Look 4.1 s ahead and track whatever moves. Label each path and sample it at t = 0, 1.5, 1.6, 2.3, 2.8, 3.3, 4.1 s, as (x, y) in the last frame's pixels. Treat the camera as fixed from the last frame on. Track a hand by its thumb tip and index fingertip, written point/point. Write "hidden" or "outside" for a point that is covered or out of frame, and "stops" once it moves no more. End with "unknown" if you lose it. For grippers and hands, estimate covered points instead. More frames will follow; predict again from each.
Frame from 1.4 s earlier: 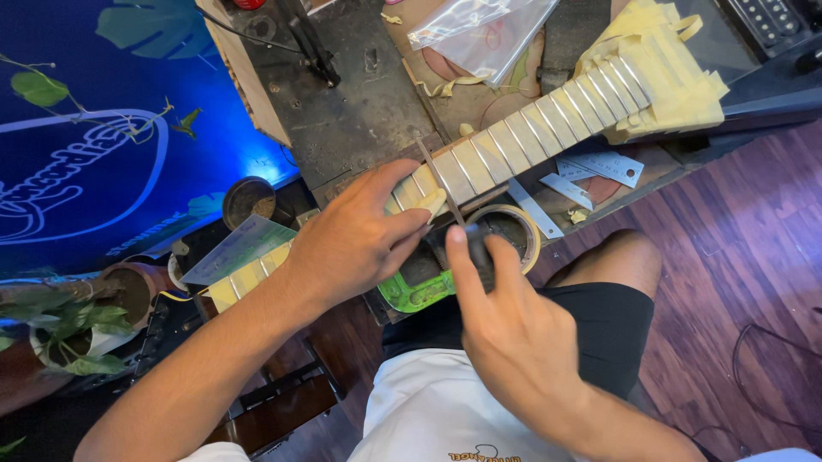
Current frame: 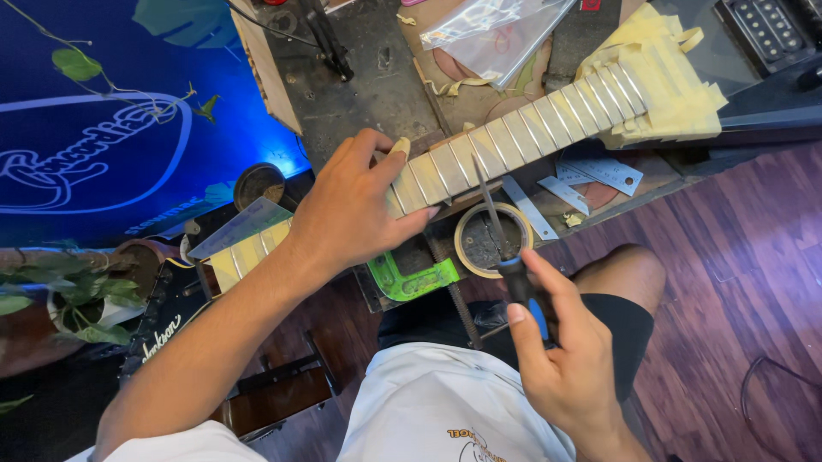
metal file with black and blue handle: (505, 250) (457, 197) (490, 192) (467, 230) (459, 207) (458, 192) (519, 248)
left hand: (428, 215)/(403, 162) (408, 216)/(419, 206) (411, 216)/(415, 207) (404, 219)/(422, 207) (408, 219)/(419, 207) (415, 214)/(418, 208) (428, 213)/(408, 162)
right hand: (519, 309)/(531, 254) (470, 236)/(462, 187) (501, 246)/(500, 195) (488, 286)/(479, 234) (475, 258)/(468, 207) (482, 232)/(472, 184) (532, 308)/(536, 247)

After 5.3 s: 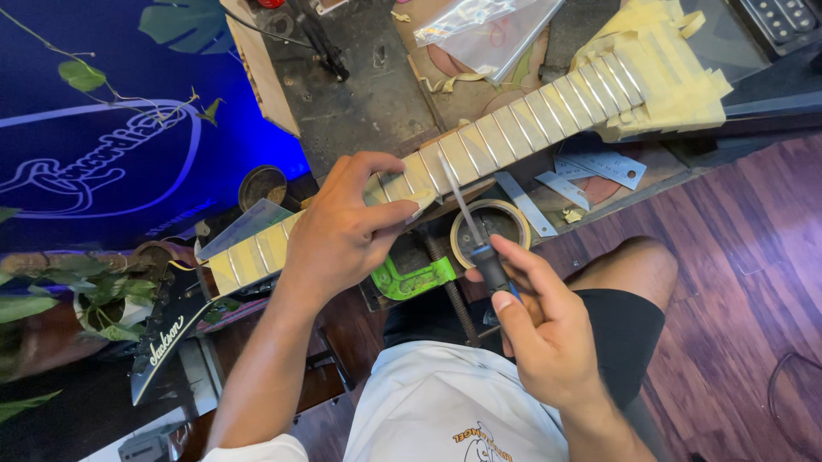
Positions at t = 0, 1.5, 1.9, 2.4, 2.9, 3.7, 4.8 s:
metal file with black and blue handle: (478, 241) (465, 249) (469, 254) (477, 246) (441, 202) (472, 244) (587, 218)
left hand: (408, 210)/(411, 217) (402, 214)/(415, 214) (407, 210)/(412, 213) (410, 211)/(412, 216) (411, 207)/(406, 212) (408, 208)/(406, 213) (554, 204)/(548, 194)
right hand: (500, 294)/(495, 241) (488, 299)/(480, 246) (496, 305)/(484, 252) (498, 300)/(494, 247) (457, 246)/(449, 190) (494, 299)/(484, 246) (592, 285)/(593, 218)

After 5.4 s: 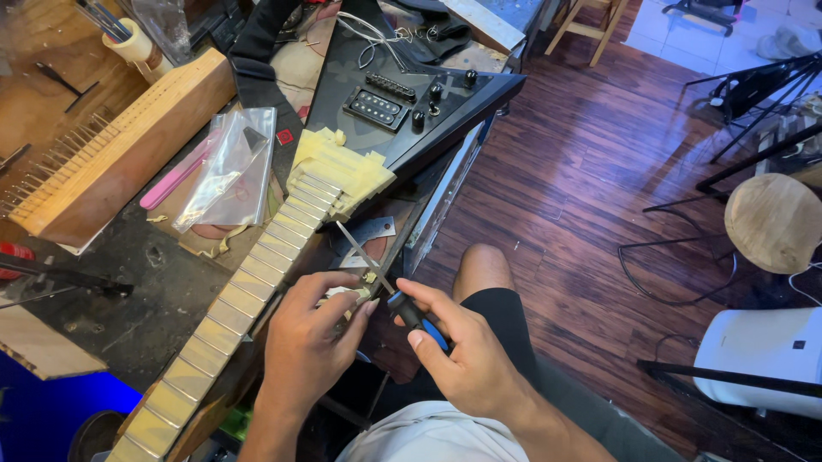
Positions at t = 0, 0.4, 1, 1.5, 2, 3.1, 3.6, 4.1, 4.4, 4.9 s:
metal file with black and blue handle: (389, 290) (398, 285) (405, 281) (408, 278) (407, 279) (405, 283) (418, 316) (430, 316) (441, 311) (441, 312)
left hand: (369, 301)/(356, 305) (386, 313)/(371, 323) (394, 330)/(381, 342) (385, 329)/(373, 340) (382, 326)/(370, 343) (390, 339)/(372, 353) (385, 361)/(394, 351) (398, 370)/(407, 365) (398, 369)/(406, 369) (402, 379)/(405, 361)
right hand: (419, 334)/(399, 283) (421, 334)/(409, 275) (417, 337)/(425, 264) (417, 333)/(424, 262) (416, 335)/(422, 263) (413, 337)/(421, 265) (394, 354)/(388, 336) (399, 357)/(400, 351) (400, 352)/(406, 340) (411, 348)/(406, 349)

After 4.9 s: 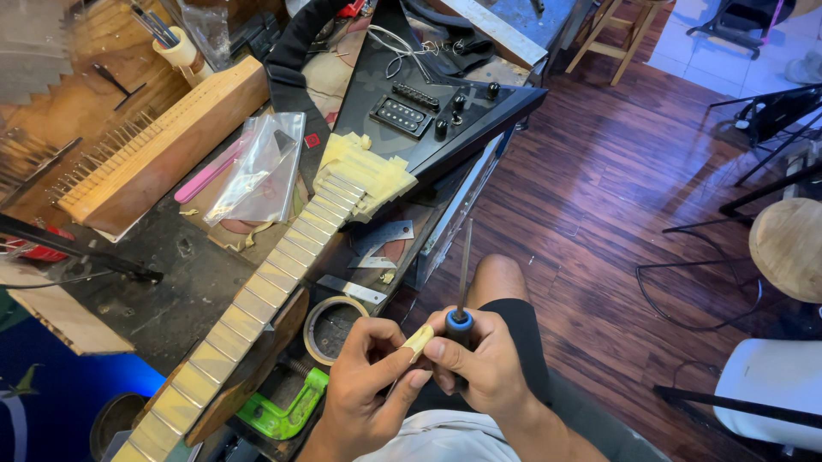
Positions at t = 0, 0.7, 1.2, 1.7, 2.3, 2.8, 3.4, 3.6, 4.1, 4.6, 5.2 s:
metal file with black and blue handle: (460, 308) (453, 323) (453, 326) (445, 343) (412, 346) (410, 351) (406, 351) (388, 346) (363, 372) (369, 362) (379, 337)
left hand: (420, 368)/(423, 352) (405, 388)/(416, 363) (403, 403)/(407, 376) (394, 430)/(403, 401) (355, 417)/(343, 420) (372, 420)/(360, 414) (372, 419)/(366, 416) (372, 423)/(369, 415) (374, 440)/(367, 453) (316, 423)/(301, 421) (274, 373)/(259, 352)
right hand: (429, 341)/(423, 343) (420, 360)/(417, 360) (417, 364)/(406, 361) (404, 388)/(400, 385) (371, 392)/(379, 395) (379, 397)/(370, 388) (374, 406)/(376, 400) (370, 402)/(369, 397) (373, 435)/(359, 436) (363, 400)/(342, 395) (392, 389)/(383, 314)

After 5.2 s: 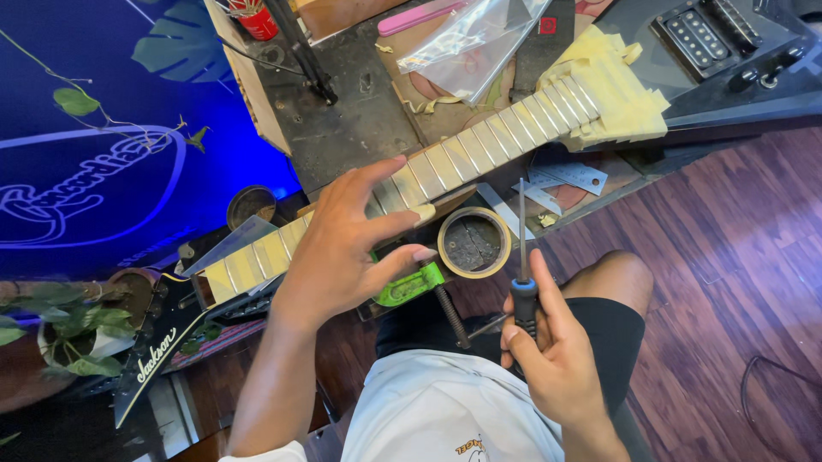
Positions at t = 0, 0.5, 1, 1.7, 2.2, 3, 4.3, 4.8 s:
metal file with black and blue handle: (523, 275) (467, 264) (464, 271) (434, 216) (450, 249) (450, 252) (514, 255) (573, 296)
left hand: (430, 252)/(422, 224) (396, 232)/(395, 218) (391, 225)/(406, 213) (382, 223)/(399, 210) (381, 226)/(402, 209) (390, 220)/(402, 212) (394, 226)/(372, 186) (394, 221)/(371, 188)
right hand: (510, 329)/(538, 255) (484, 314)/(480, 261) (478, 331)/(467, 280) (445, 271)/(442, 219) (462, 298)/(461, 249) (463, 300)/(461, 250) (524, 303)/(534, 261) (578, 342)/(591, 307)

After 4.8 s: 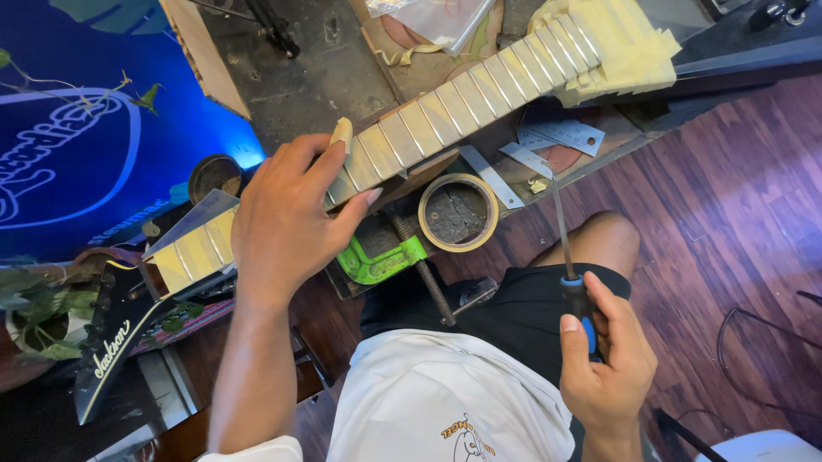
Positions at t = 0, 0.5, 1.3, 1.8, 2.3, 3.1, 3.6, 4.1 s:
metal file with black and blue handle: (569, 269) (546, 263) (443, 242) (437, 232) (450, 252) (437, 226) (439, 221) (448, 246)
left hand: (371, 195)/(343, 157) (387, 215)/(374, 152) (363, 210)/(379, 193) (362, 202)/(381, 185) (364, 198)/(380, 196) (357, 197)/(377, 181) (370, 195)/(367, 188) (359, 202)/(378, 187)
right hand: (573, 318)/(588, 281) (554, 308)/(564, 268) (455, 291)/(448, 255) (453, 277)/(448, 234) (474, 314)/(450, 265) (455, 300)/(439, 234) (458, 277)/(454, 227) (466, 301)/(455, 258)

